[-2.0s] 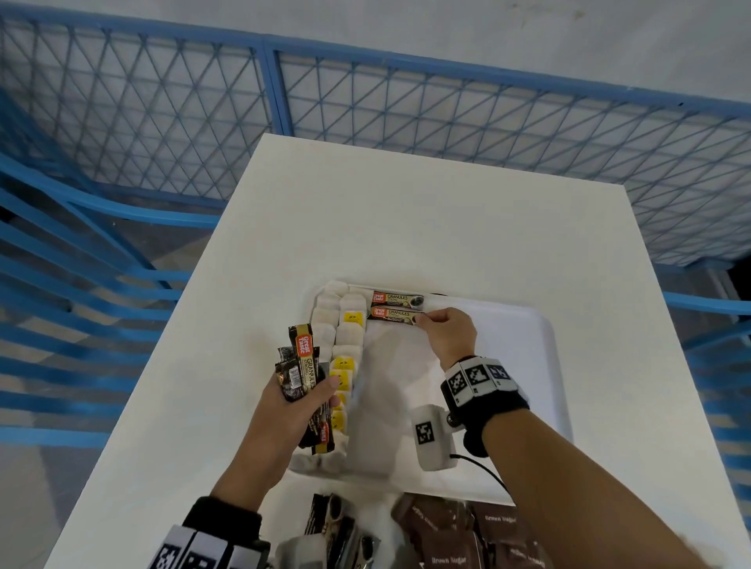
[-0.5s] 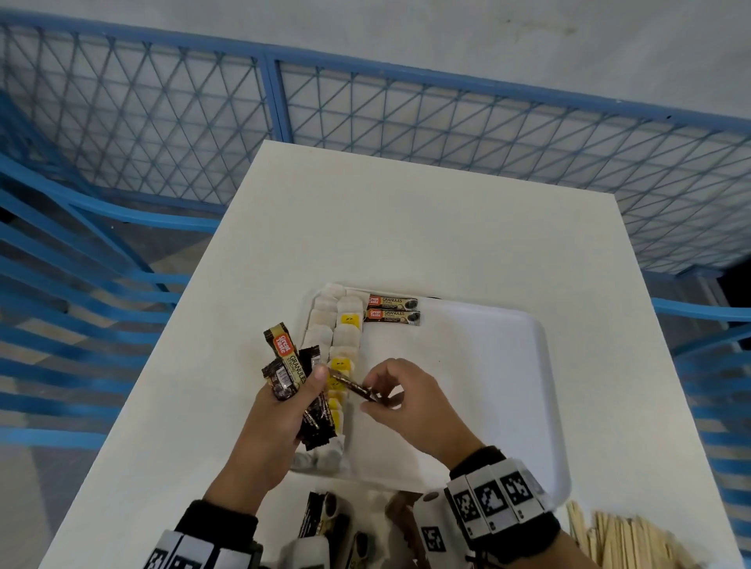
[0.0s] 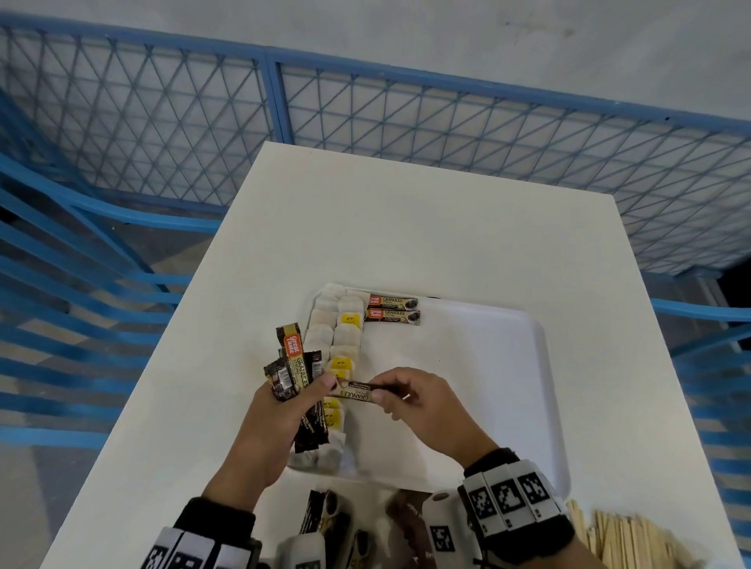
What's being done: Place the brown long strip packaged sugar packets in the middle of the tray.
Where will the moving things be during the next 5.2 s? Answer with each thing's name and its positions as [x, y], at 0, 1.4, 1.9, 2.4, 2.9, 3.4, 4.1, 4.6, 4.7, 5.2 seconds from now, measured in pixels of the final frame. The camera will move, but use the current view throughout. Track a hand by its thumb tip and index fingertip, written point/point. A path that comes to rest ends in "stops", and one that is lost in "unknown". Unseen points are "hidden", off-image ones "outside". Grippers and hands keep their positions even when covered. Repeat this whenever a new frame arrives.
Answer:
bunch of dark stick packets: [298, 382] [294, 365] [284, 377] [294, 386] [305, 392] [313, 390] [310, 410] [300, 408] stops
brown stick packet with red logo: [356, 391] [356, 374] [396, 338] [389, 333] stops
brown stick packet with red logo: hidden hidden hidden hidden hidden hidden [373, 334] [394, 351] [397, 348] [388, 341]
left hand: [332, 375]/[333, 364] [325, 365]/[317, 353] [317, 377]/[314, 363] [327, 386]/[323, 371] [335, 394]/[331, 378] [343, 392]/[336, 373] [340, 399]/[336, 387] [329, 396]/[325, 402] [330, 397]/[326, 406] [328, 398]/[323, 409]
right hand: [372, 392]/[366, 387] [383, 371]/[375, 360] [425, 340]/[430, 335] [414, 326]/[421, 325] [421, 324]/[426, 324] [406, 315]/[409, 319] [367, 336]/[357, 333] [411, 355]/[413, 343] [411, 351]/[415, 343] [408, 342]/[423, 330]

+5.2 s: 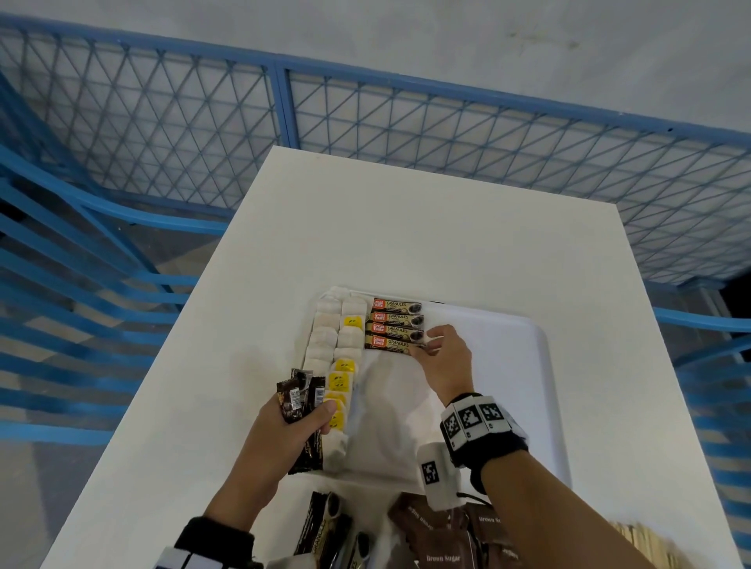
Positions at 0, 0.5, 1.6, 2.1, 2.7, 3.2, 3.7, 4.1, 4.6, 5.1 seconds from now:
bunch of dark stick packets: [303, 411] [312, 410] [315, 411] [321, 422] [289, 417] [299, 420] [301, 410] [298, 419] [304, 410] [311, 403]
brown stick packet with red logo: hidden hidden [348, 415] [361, 430] [396, 360] stops
brown stick packet with red logo: hidden hidden hidden hidden hidden hidden [327, 425] [350, 405] [371, 404] [374, 449]
left hand: [332, 400]/[327, 410] [342, 397]/[341, 390] [347, 404]/[342, 416] [359, 424]/[359, 428] [316, 409]/[324, 393] [321, 409]/[327, 386] [339, 404]/[336, 376] [333, 404]/[338, 391] [343, 413]/[343, 417] [348, 408]/[348, 407]
right hand: [411, 346]/[427, 334] [350, 369]/[350, 373] [355, 413]/[367, 402] [371, 395]/[365, 389] [422, 360]/[429, 360] [415, 354]/[425, 356] [341, 404]/[329, 460] [355, 414]/[372, 415] [385, 399]/[384, 405] [353, 428]/[362, 401]

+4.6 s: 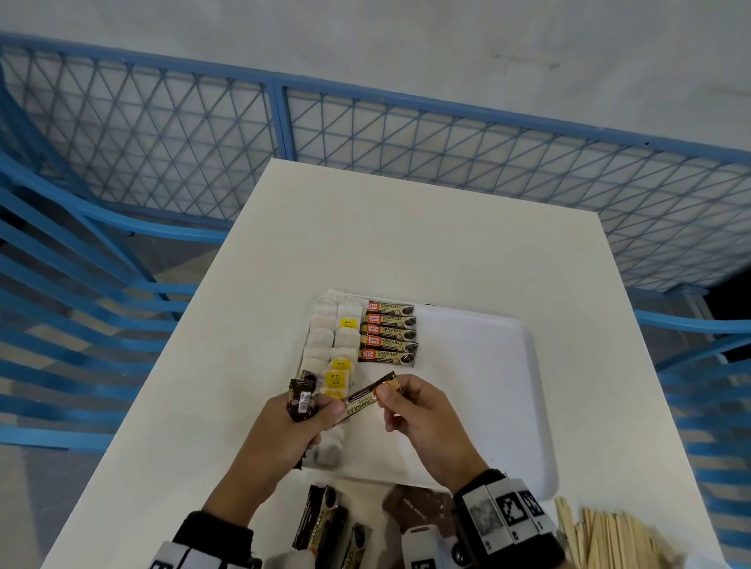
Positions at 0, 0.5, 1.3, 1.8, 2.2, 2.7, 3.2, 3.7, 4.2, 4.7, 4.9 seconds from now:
bunch of dark stick packets: [303, 402] [310, 395] [279, 396] [271, 407] [282, 409] [306, 409] hidden hidden hidden hidden hidden
brown stick packet with red logo: [366, 397] [369, 438] [349, 403] [387, 376] stops
brown stick packet with red logo: hidden hidden hidden hidden hidden hidden [358, 415] [383, 387] stops
brown stick packet with red logo: hidden hidden hidden hidden hidden hidden [288, 420] [287, 436] [324, 428] [337, 421] [344, 428]
left hand: [339, 404]/[340, 409] [345, 400]/[344, 400] [314, 396]/[318, 399] [290, 394]/[281, 393] [303, 393]/[298, 381] [330, 408]/[331, 387] [311, 404]/[327, 406] [291, 395]/[303, 406] [315, 419]/[314, 417] [325, 435]/[331, 413] [326, 434]/[334, 414]
right hand: [379, 391]/[378, 397] [349, 418]/[357, 393] [381, 402]/[376, 400] [413, 375]/[411, 377] [409, 367]/[415, 368] [341, 375]/[338, 356] [386, 404]/[384, 398] [404, 387]/[412, 387] [400, 377]/[413, 368] [360, 421]/[355, 423] [377, 428]/[370, 428]

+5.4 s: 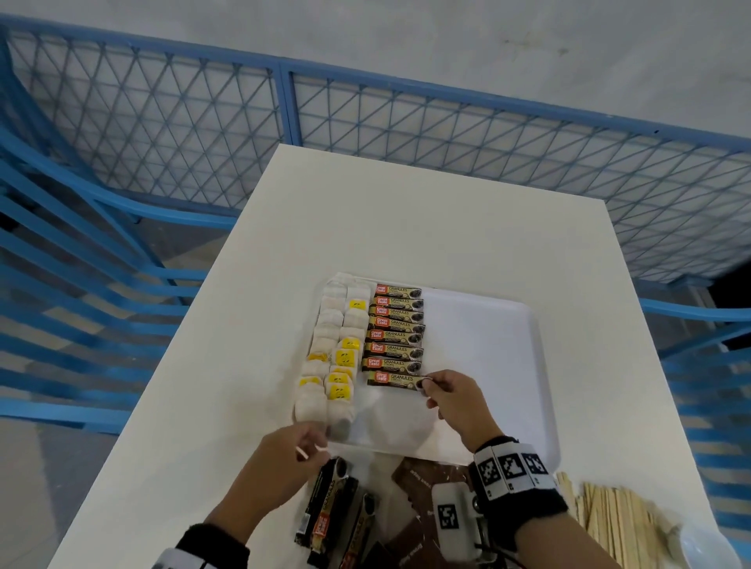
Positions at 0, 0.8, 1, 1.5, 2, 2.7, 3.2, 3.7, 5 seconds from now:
bunch of dark stick packets: [336, 512] [332, 516] [337, 523] [332, 514] [323, 508] [332, 501] [331, 463] [306, 452] [247, 468]
brown stick packet with red logo: hidden hidden hidden hidden [387, 487] [423, 511] [399, 473] [365, 466] [384, 402]
left hand: [328, 451]/[326, 447] [318, 491]/[312, 477] [319, 484]/[305, 482] [340, 505]/[332, 475] [331, 494]/[321, 483] [329, 515]/[319, 512] [364, 474]/[363, 468] [331, 454]/[330, 452] [275, 443]/[261, 451]
right hand: [427, 381]/[421, 385] [413, 374]/[420, 375] [382, 430]/[383, 432] [364, 547]/[364, 527] [396, 492]/[400, 482] [443, 486]/[440, 478] [432, 456]/[417, 449] [398, 460]/[398, 458] [402, 384]/[408, 386]

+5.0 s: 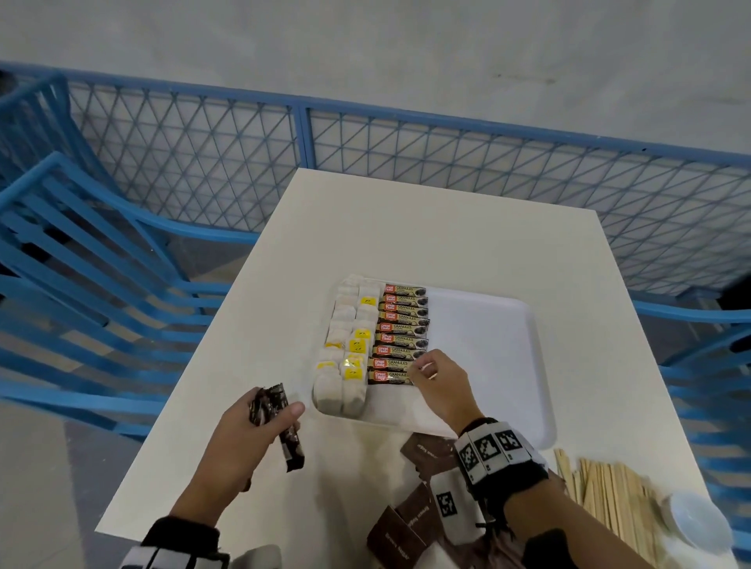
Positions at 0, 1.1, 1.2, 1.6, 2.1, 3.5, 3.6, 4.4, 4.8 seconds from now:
bunch of dark stick packets: [277, 420] [308, 402] [312, 405] [328, 404] [310, 406] hidden hidden hidden hidden
brown stick packet with red logo: hidden [374, 400] [375, 404] [386, 395] [370, 412] [392, 390] stops
brown stick packet with red logo: hidden hidden hidden hidden hidden [345, 410] [349, 412] [374, 422] [396, 405]
left hand: [301, 402]/[288, 409] [345, 403]/[348, 403] [349, 411]/[351, 411] [362, 409]/[362, 409] [346, 411]/[338, 422] [342, 399]/[346, 384] [346, 400]/[350, 385] [355, 418]/[358, 422] [321, 398]/[326, 394]
right hand: [409, 364]/[414, 366] [403, 395]/[400, 390] [404, 391]/[401, 388] [375, 398]/[368, 393] [392, 413]/[388, 406] [361, 432]/[362, 426] [360, 436]/[362, 426] [403, 420]/[403, 419] [421, 402]/[421, 401]

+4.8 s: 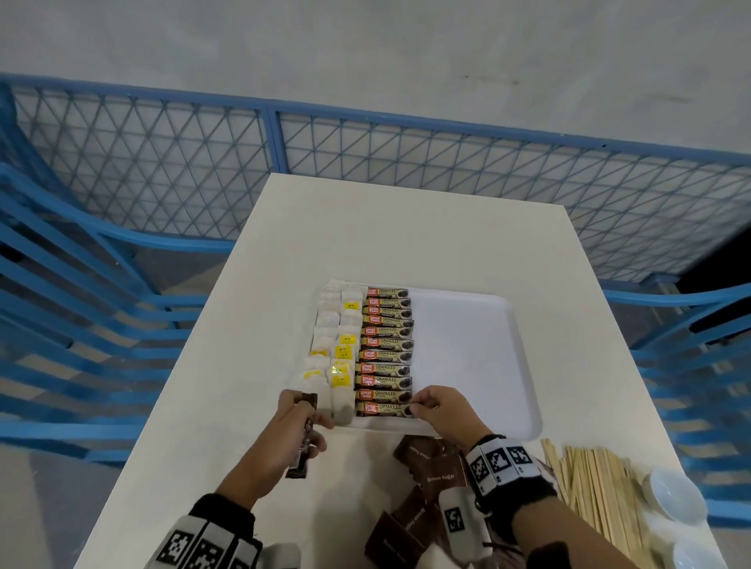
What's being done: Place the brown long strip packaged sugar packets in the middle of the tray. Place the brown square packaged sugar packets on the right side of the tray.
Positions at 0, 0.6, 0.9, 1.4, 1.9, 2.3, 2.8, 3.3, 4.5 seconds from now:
brown stick packet with red logo: [303, 435] [347, 401] [368, 410] [390, 415] [378, 431] [386, 421] stops
bunch of square brown sugar packets: [434, 479] [434, 479] [434, 479] [434, 479] [434, 479] [434, 479] [434, 479] [478, 515] [480, 521]
square brown sugar packet: [392, 542] [392, 542] [392, 542] [392, 542] [392, 542] [392, 542] [392, 542] [412, 544] outside
left hand: [310, 409]/[314, 405] [344, 404]/[342, 394] [349, 420]/[361, 398] [371, 440]/[378, 422] [362, 423]/[358, 417] [364, 405]/[367, 406] [376, 451]/[377, 449] [456, 474]/[446, 439] [382, 478]/[403, 469]
right hand: [410, 404]/[410, 403] [376, 387]/[378, 405] [381, 399]/[382, 400] [397, 415]/[395, 405] [379, 436]/[373, 423] [399, 414]/[399, 408] [410, 402]/[413, 400] [483, 480]/[482, 450] [421, 497]/[415, 463]

